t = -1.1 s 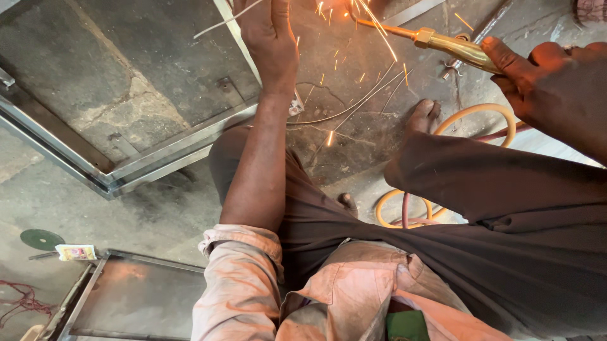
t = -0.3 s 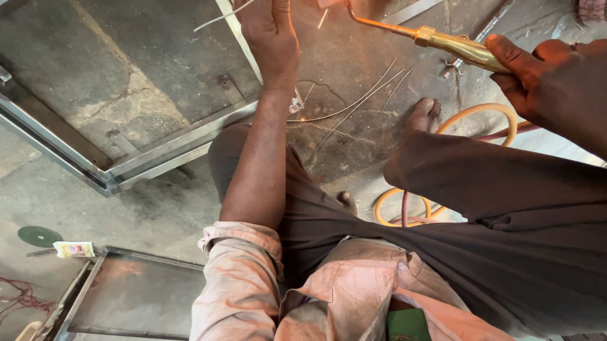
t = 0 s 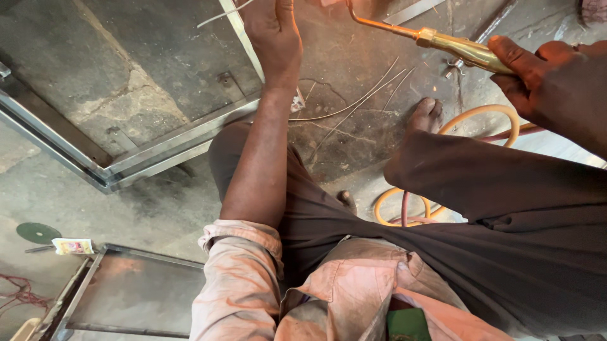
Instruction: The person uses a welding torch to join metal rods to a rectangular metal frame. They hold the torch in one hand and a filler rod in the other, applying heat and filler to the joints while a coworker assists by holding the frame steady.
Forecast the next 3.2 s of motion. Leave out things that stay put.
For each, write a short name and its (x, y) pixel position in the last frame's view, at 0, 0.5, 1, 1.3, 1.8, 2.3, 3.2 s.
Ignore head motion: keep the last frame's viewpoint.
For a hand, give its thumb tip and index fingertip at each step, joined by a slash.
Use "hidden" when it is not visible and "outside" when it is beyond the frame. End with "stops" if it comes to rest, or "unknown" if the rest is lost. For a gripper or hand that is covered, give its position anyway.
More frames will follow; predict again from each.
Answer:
brass welding torch: (447, 44) (447, 44) (446, 43) (447, 43) (447, 44) (483, 62) (441, 40)
thin metal filler rod: (235, 9) (236, 10) (236, 9) (237, 9) (235, 10) (200, 26) (204, 23)
left hand: outside outside/(283, 4) outside/(283, 4) outside/(283, 4) outside/(283, 5) outside outside
right hand: (494, 80)/(498, 39) (496, 79)/(500, 42) (491, 79)/(494, 41) (481, 78)/(484, 43) (493, 81)/(498, 41) (542, 90)/(545, 73) (458, 85)/(459, 74)

